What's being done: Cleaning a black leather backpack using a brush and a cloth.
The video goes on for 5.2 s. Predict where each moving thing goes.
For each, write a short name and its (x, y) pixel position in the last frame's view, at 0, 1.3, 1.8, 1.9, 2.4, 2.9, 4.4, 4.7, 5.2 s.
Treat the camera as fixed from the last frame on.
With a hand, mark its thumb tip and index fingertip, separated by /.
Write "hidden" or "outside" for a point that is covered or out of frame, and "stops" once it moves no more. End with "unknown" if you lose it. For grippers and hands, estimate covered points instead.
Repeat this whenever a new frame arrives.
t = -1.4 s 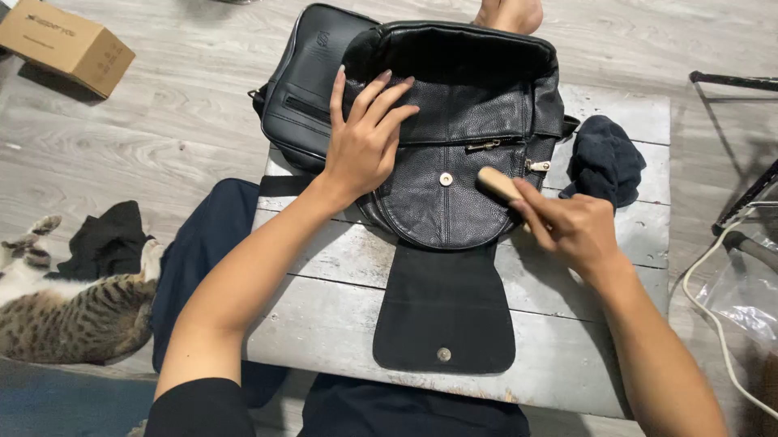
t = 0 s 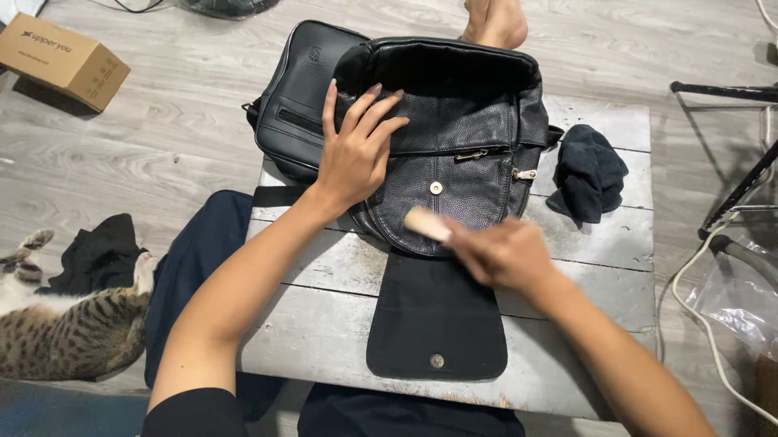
wooden-handled brush: (440, 231) (401, 177) (392, 190) (403, 158) (409, 233) (441, 228) (453, 248) (494, 199) (448, 240)
left hand: (389, 136)/(404, 119) (375, 122)/(387, 94) (377, 125)/(391, 95) (376, 125)/(390, 96) (379, 123)/(393, 94) (380, 124)/(392, 95) (385, 126)/(396, 95) stops
right hand: (460, 239)/(447, 228) (416, 182)/(402, 162) (404, 186)/(396, 181) (415, 161)/(408, 152) (424, 239)/(420, 233) (459, 237)/(453, 225) (475, 256)/(464, 248) (513, 219)/(509, 200) (469, 249)/(459, 230)

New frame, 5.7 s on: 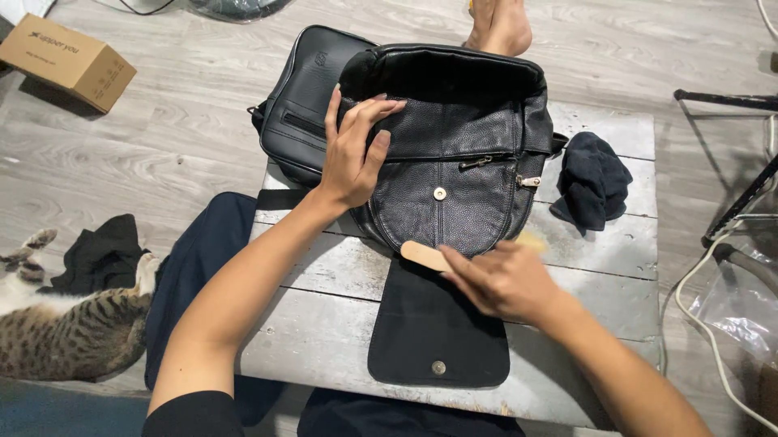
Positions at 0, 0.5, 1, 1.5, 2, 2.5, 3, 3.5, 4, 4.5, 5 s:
wooden-handled brush: (436, 260) (456, 235) (511, 186) (520, 181) (449, 234) (427, 266) (457, 228) (495, 190) (443, 258) (475, 247) (467, 264)
right hand: (458, 270)/(448, 253) (481, 243)/(478, 241) (524, 201)/(524, 196) (533, 197)/(528, 184) (469, 248)/(467, 244) (445, 278)/(433, 257) (483, 237)/(487, 255) (517, 200)/(517, 183) (474, 266)/(466, 247) (506, 265)/(494, 247) (499, 284)/(490, 262)

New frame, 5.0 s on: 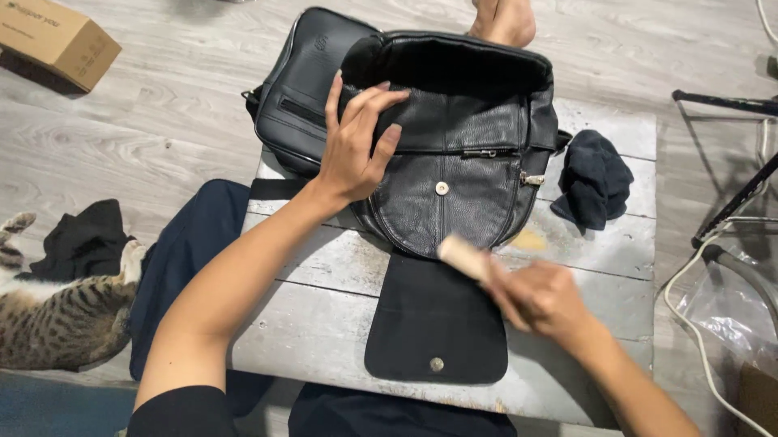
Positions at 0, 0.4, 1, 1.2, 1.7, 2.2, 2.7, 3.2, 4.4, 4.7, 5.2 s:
wooden-handled brush: (472, 263) (472, 278) (529, 268) (509, 266) stops
dark navy cleaning cloth: (594, 178) (594, 178) (594, 178) (594, 178) (483, 214) (451, 216) (415, 223) (421, 181) (406, 184) (478, 231) (589, 172)
right hand: (496, 280)/(488, 258) (500, 302)/(494, 287) (532, 280)/(551, 231) (563, 202)/(628, 134) (483, 230)/(475, 189) (456, 227)/(449, 195) (431, 246)/(410, 211) (426, 175)/(409, 161) (411, 209)/(397, 175) (491, 262)/(481, 223) (557, 191)/(604, 154)

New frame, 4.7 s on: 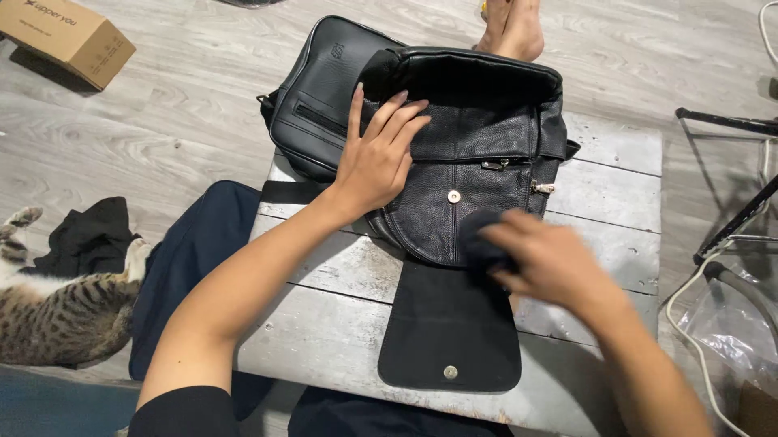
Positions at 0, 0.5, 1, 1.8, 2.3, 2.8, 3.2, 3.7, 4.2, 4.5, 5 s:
black leather backpack with flap: (457, 166) (458, 164) (458, 166) (470, 213) (469, 216) (471, 215) (471, 207) stops
wooden-handled brush: (524, 279) (524, 279) (535, 276) (540, 208) (501, 174) (469, 222) (448, 235) (498, 172) (450, 225) (470, 195) (451, 222)
dark navy cleaning cloth: (489, 243) (599, 188) (604, 195) stops
left hand: (406, 141)/(430, 113) (424, 151)/(430, 115) (451, 64)/(434, 32) (384, 192)/(402, 167) (436, 130)/(470, 79) (422, 128)/(456, 110) stops
right hand: (500, 273)/(490, 235) (566, 206)/(613, 172) (519, 284)/(557, 303) (548, 240)/(559, 224) (513, 197)/(501, 163) (485, 249)/(466, 222) (464, 262)/(444, 238) (504, 195)/(494, 162) (463, 250)/(443, 218) (476, 213)/(462, 190) (468, 245)/(445, 224)

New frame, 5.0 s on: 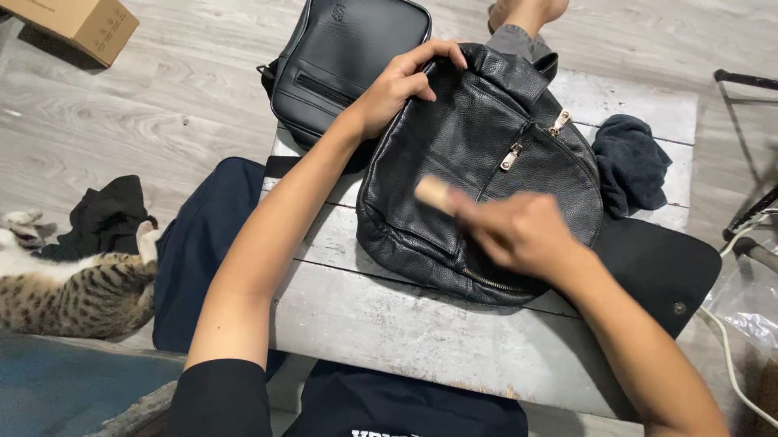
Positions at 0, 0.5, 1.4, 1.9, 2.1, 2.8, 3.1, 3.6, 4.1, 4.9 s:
wooden-handled brush: (446, 200) (487, 145) (432, 215) (490, 150) (428, 229) (466, 187) (458, 192) (459, 186) (452, 193) (428, 223)
right hand: (476, 220)/(451, 199) (504, 169)/(497, 137) (462, 233)/(436, 207) (504, 171)/(502, 138) (464, 236)/(442, 209) (485, 204)/(479, 177) (482, 217)/(467, 196) (476, 210)/(464, 196) (473, 211)/(457, 186) (452, 239)/(435, 218)

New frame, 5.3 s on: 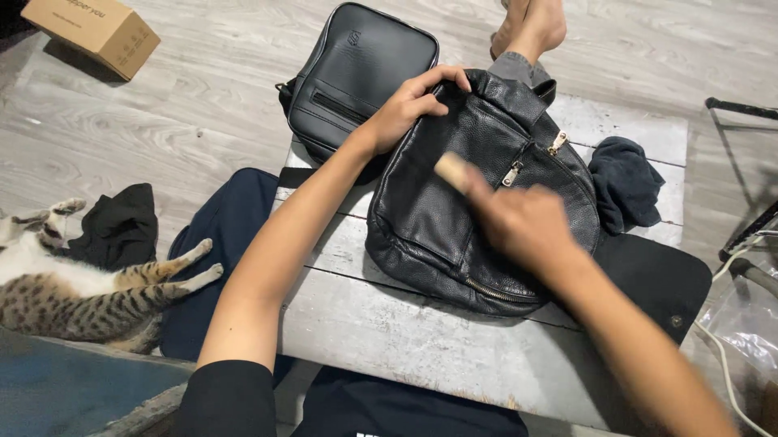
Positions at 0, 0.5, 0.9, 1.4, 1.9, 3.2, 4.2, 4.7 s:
wooden-handled brush: (463, 178) (467, 140) (440, 143) (430, 159) (423, 194) (443, 252) (417, 288) (409, 292)
left hand: (436, 110)/(464, 90) (441, 90)/(464, 87) (432, 67)/(465, 84) (435, 72)/(462, 84) (438, 79)/(460, 87) (449, 96)/(466, 88) stops
right hand: (481, 198)/(469, 162) (478, 168)/(478, 131) (447, 167)/(454, 129) (435, 189)/(444, 157) (439, 214)/(443, 178) (462, 266)/(449, 233) (435, 300)/(421, 269) (433, 300)/(413, 271)

